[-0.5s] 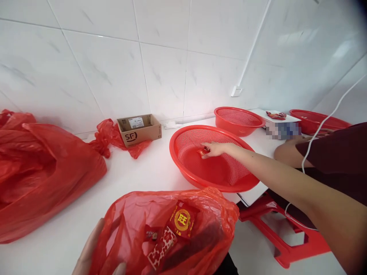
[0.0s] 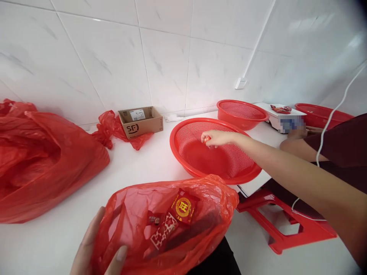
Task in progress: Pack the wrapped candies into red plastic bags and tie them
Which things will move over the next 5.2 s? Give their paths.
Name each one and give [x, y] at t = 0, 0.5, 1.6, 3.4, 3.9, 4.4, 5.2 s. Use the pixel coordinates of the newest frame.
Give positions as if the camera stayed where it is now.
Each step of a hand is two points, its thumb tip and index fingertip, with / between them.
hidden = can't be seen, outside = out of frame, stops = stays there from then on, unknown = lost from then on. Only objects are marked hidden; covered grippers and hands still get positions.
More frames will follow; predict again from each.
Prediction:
red plastic bag: hidden [158, 250] [168, 216] [128, 202] [135, 179] [102, 230] [134, 173]
small red and white wrapped candies: [206, 139] hidden [160, 213] hidden hidden hidden hidden

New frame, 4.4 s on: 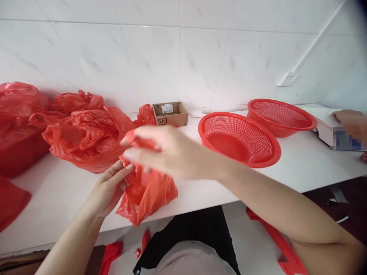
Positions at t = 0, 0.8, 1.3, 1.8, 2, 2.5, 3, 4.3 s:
red plastic bag: [148, 189] [168, 162] [168, 164] [168, 174] [167, 172] [175, 175] [170, 181] [184, 188]
left hand: [134, 169]/[134, 163] [131, 163]/[134, 158] [136, 118]/[141, 124] [177, 133]/[169, 147] [171, 134]/[169, 149] [155, 152]/[165, 152] [133, 161]/[137, 169] [174, 172]/[175, 180]
right hand: [118, 162]/[127, 159] [185, 121]/[189, 128] [199, 120]/[203, 125] [170, 135]/[168, 129] [176, 149]/[177, 145] [172, 151]/[162, 141] [199, 170]/[200, 182] [195, 178]/[191, 164]

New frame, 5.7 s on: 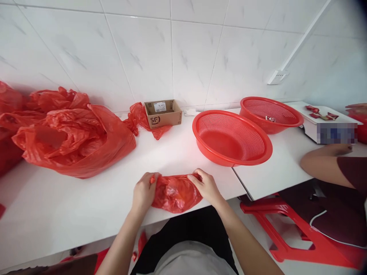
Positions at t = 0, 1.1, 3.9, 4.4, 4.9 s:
red plastic bag: [177, 193] [191, 202] hidden hidden hidden
bunch of crumpled red plastic bags: [72, 130] [72, 130] [72, 130] [72, 130] outside
left hand: [157, 175]/[160, 180] [188, 190]/[189, 192] unknown
right hand: [189, 176]/[193, 181] [172, 180]/[169, 188] [187, 188]/[188, 187] stops

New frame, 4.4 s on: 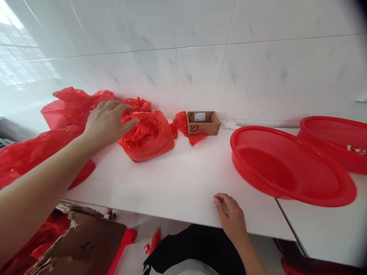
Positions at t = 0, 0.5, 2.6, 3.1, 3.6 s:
red plastic bag: hidden hidden [219, 196] [227, 197] [218, 204]
bunch of crumpled red plastic bags: [140, 126] [121, 59] [140, 126] stops
left hand: [139, 121]/[129, 107] [122, 80]/[117, 72] unknown
right hand: [216, 200]/[214, 200] [217, 200]/[214, 199] [258, 205]/[250, 200] [246, 220]/[238, 217] [276, 210]/[268, 211]

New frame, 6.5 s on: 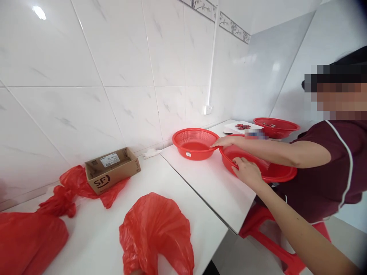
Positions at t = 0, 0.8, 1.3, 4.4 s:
red plastic basket: [258, 160] [217, 178] stops
red and yellow wrapped candy: hidden [197, 182] [197, 182] [196, 172]
right hand: [235, 166]/[235, 162] [168, 226]/[162, 206] [174, 268]/[169, 255] [193, 177]/[195, 179]

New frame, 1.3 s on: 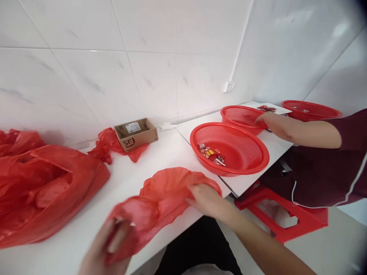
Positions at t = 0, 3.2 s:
red and yellow wrapped candy: [210, 152] [210, 142]
left hand: [119, 218]/[116, 229] [99, 221]/[109, 181]
right hand: [185, 202]/[182, 196] [207, 146]/[208, 148]

